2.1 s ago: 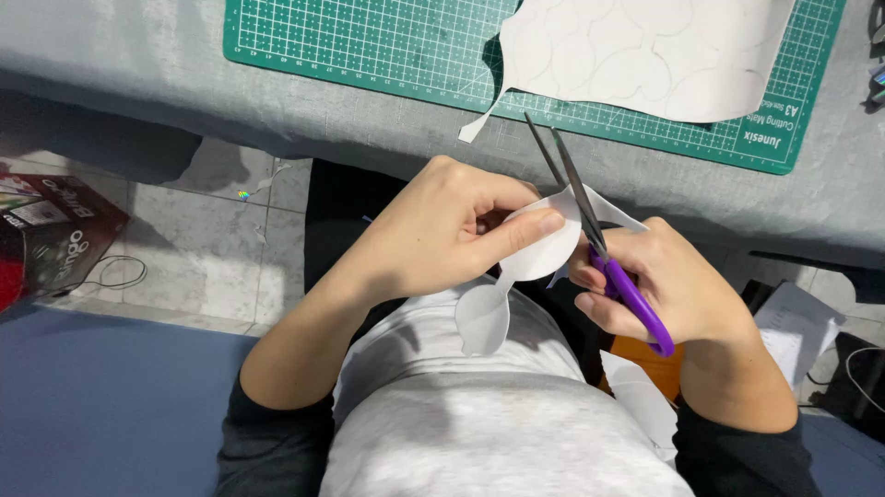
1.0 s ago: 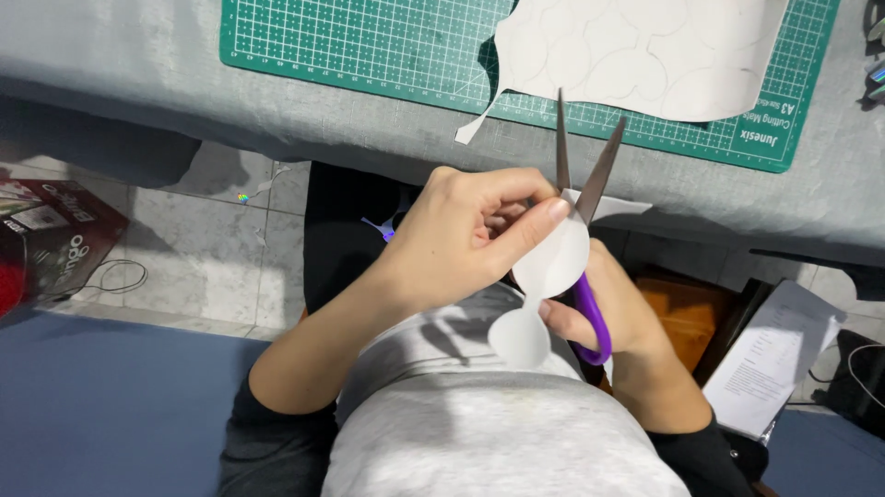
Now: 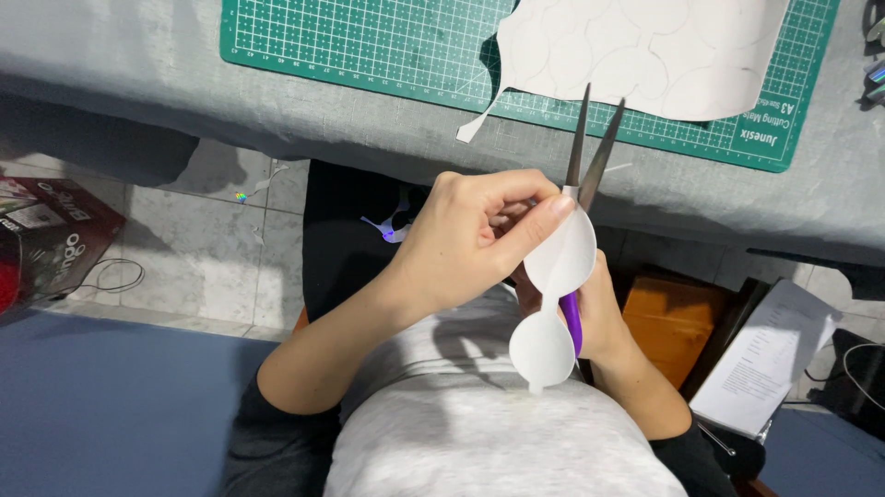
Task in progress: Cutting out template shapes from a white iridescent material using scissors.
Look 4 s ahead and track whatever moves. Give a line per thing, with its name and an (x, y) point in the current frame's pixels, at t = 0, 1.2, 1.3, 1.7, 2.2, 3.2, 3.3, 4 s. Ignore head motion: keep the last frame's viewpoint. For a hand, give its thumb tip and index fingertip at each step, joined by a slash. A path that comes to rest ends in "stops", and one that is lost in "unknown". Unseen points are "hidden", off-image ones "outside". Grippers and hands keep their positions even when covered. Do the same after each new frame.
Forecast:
purple-handled scissors: (573, 242) (655, 240) (649, 239) (606, 258) (559, 311) (532, 277) stops
white two-lobed cutout: (555, 283) outside outside outside hidden hidden hidden hidden
white sheet with traced outlines: (637, 51) (637, 51) (637, 51) (652, 66) (587, 112) stops
right hand: (521, 298)/(517, 269) (598, 261)/(608, 274) (592, 264)/(603, 276) (562, 294)/(574, 298) (569, 374)/(563, 351) (518, 338)/(513, 307) (517, 336)/(520, 312) (511, 331)/(528, 314)

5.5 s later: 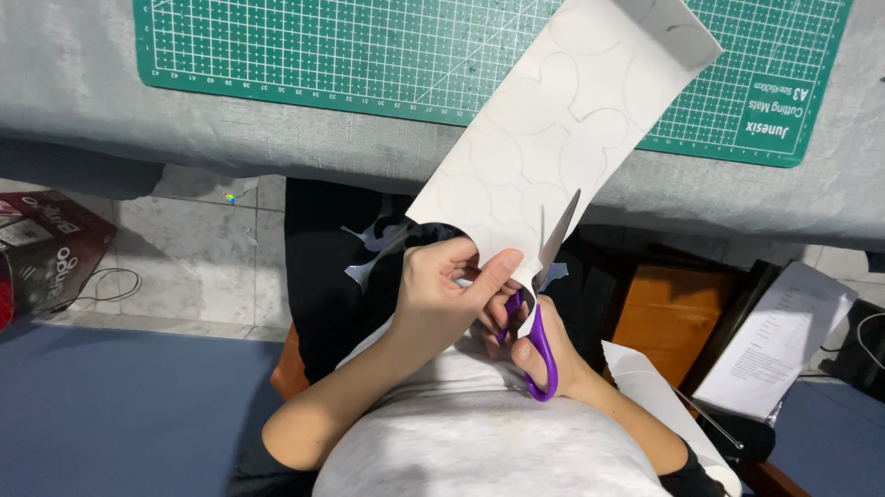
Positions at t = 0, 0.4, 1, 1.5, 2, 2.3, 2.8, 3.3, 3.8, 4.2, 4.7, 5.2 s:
purple-handled scissors: (535, 293) (533, 292) (535, 293) (535, 299) (535, 297) (533, 296) (530, 301) (535, 299) (544, 301) (543, 300) (548, 302) (554, 299)
white sheet with traced outlines: (560, 131) (561, 131) (565, 139) (570, 150) (577, 153) (576, 159) (577, 176) (580, 186) (585, 192) (588, 193) (588, 197) (592, 205)
left hand: (515, 260)/(504, 282) (511, 257)/(507, 267) (508, 266)/(493, 289) (504, 270)/(484, 293) (503, 266)/(463, 300) (499, 267)/(460, 299) (494, 273)/(446, 303) (495, 279)/(469, 304) (495, 283)/(464, 310) (492, 274)/(463, 300) (492, 277)/(459, 304) (493, 281)/(452, 307)
right hand: (525, 352)/(505, 329) (520, 352)/(509, 335) (532, 354)/(516, 336) (520, 360)/(520, 342) (536, 362)/(522, 341) (529, 360)/(532, 342) (527, 366)/(540, 345) (534, 370)/(543, 344) (540, 371)/(560, 342) (546, 370)/(558, 336) (548, 371)/(576, 337) (556, 371)/(594, 333)

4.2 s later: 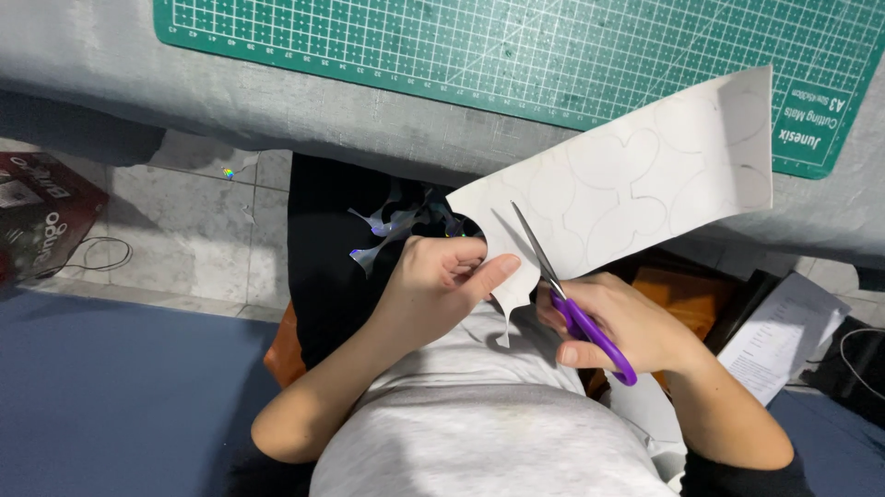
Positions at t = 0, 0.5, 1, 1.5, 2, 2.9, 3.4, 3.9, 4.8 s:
purple-handled scissors: (560, 293) (565, 294) (570, 292) (573, 292) (584, 298) (585, 291) (584, 287) (583, 283) (554, 297)
white sheet with traced outlines: (617, 186) (618, 190) (622, 198) (624, 205) (632, 195) (638, 201) (638, 202) (636, 203) (621, 193)
left hand: (512, 263)/(479, 288) (513, 266)/(476, 292) (514, 269)/(469, 294) (513, 274)/(471, 304) (520, 265)/(484, 292) (521, 276)/(486, 299) (521, 278)/(488, 302) (513, 269)/(504, 277) (516, 265)/(506, 271)
right hand: (564, 362)/(571, 329) (563, 363)/(589, 331) (571, 364)/(608, 328) (577, 364)/(617, 329) (596, 374)/(614, 342) (596, 369)/(635, 319) (599, 368)/(644, 319) (596, 363)/(634, 316) (551, 367)/(554, 348)

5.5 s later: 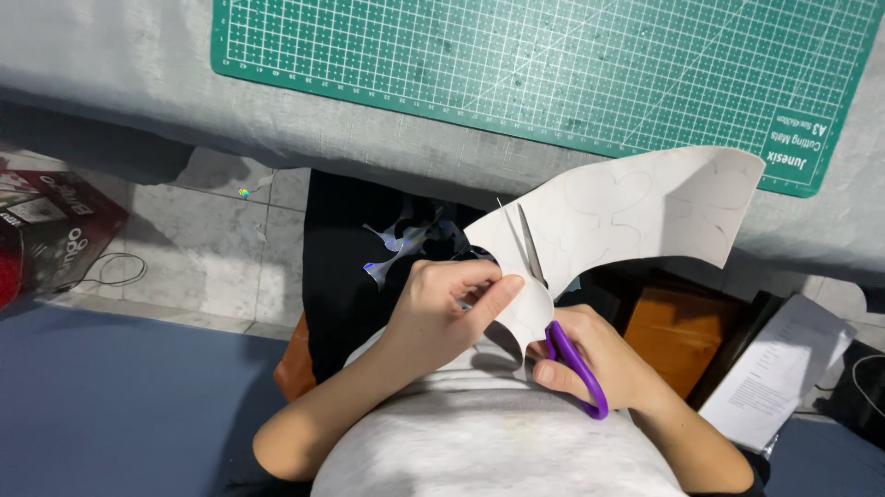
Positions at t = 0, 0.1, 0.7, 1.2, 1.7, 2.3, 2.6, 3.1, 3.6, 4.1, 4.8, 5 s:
white sheet with traced outlines: (613, 217) (612, 214) (610, 217) (610, 220) (622, 200) (625, 185) (624, 198) (625, 179) (623, 176) (622, 175) (621, 183) (621, 189)
left hand: (516, 284)/(510, 293) (515, 284)/(510, 294) (516, 287)/(509, 294) (508, 258)/(507, 254) (526, 266)/(526, 255) (522, 261)/(525, 265) (525, 263)/(527, 248) (526, 265)/(528, 265) (525, 268)/(527, 272) (524, 267)/(528, 279) stops
right hand: (543, 375)/(550, 361) (541, 374)/(549, 361) (535, 369)/(536, 351) (529, 365)/(539, 355) (538, 382)/(526, 350) (530, 363)/(504, 323) (531, 364)/(517, 335) (534, 356)/(511, 329) (533, 360)/(501, 325) (534, 359)/(518, 344) (532, 363)/(511, 341) (526, 364)/(514, 343)

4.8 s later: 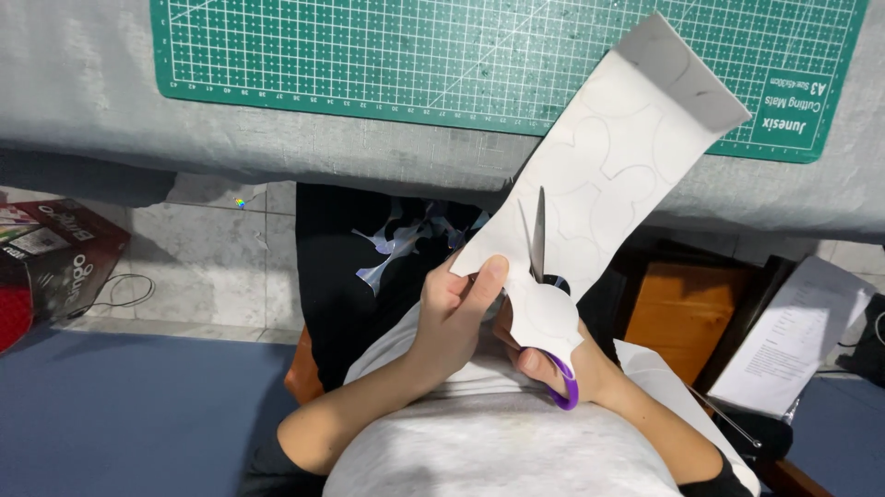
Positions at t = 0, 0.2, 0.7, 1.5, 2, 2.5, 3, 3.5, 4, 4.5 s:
white sheet with traced outlines: (603, 168) (603, 175) (603, 187) (602, 198) (606, 188) (612, 198) (612, 194) (614, 203) (622, 208) (627, 213)
left hand: (499, 266)/(513, 272) (500, 265)/(514, 269) (507, 258)/(514, 258) (507, 258)/(517, 264) (488, 232)/(492, 233) (504, 251)/(516, 246) (505, 249)/(516, 248) (505, 251)/(513, 258) (507, 258)/(514, 260) (509, 260)/(515, 272)
right hand: (522, 361)/(506, 338) (517, 362)/(509, 339) (520, 360)/(510, 344) (522, 355)/(519, 303) (530, 366)/(519, 351) (528, 356)/(496, 307) (534, 357)/(497, 317) (532, 360)/(517, 325) (547, 365)/(532, 325) (549, 374)/(567, 336)

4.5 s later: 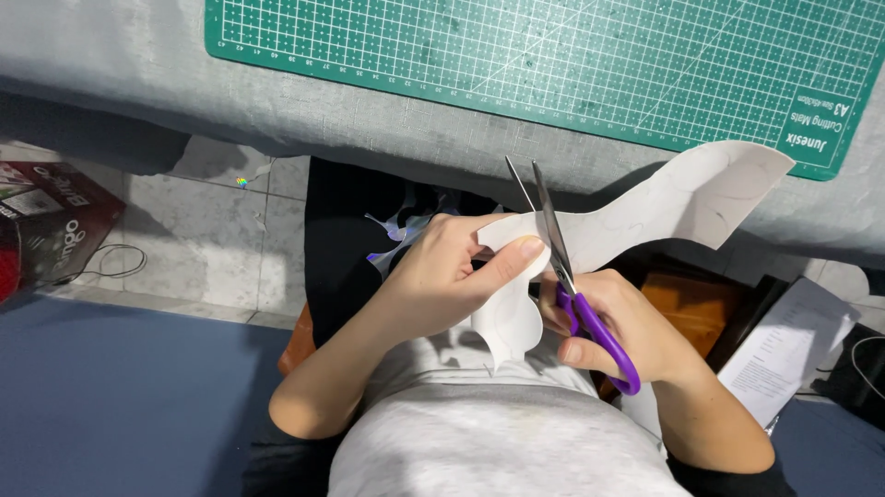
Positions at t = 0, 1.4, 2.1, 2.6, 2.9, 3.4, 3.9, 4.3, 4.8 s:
purple-handled scissors: (568, 283) (584, 285) (588, 284) (594, 275) (582, 266) (591, 252) (627, 190) (638, 199) (719, 200)
white sheet with traced outlines: (657, 207) (675, 248) (675, 242) (664, 238) (686, 234) (712, 235) (774, 169) (743, 151) (743, 151)
white scalloped piece with thin tail: hidden hidden hidden (528, 280) (546, 278) (561, 273) (580, 200) (523, 254) (525, 233)
left hand: (536, 246)/(536, 261) (547, 264)/(539, 272) (547, 266)/(535, 276) (550, 240)/(522, 277) (562, 235)/(557, 246) (576, 229)/(574, 224) (594, 154)/(611, 141) (552, 257)/(534, 242) (547, 387)/(581, 234)
right hand: (568, 362)/(579, 330) (600, 371)/(596, 319) (585, 366)/(619, 321) (584, 352)/(613, 315) (576, 350)/(549, 300) (578, 348)/(538, 273) (587, 244)/(578, 250) (564, 241)/(573, 219) (623, 230)/(618, 224)

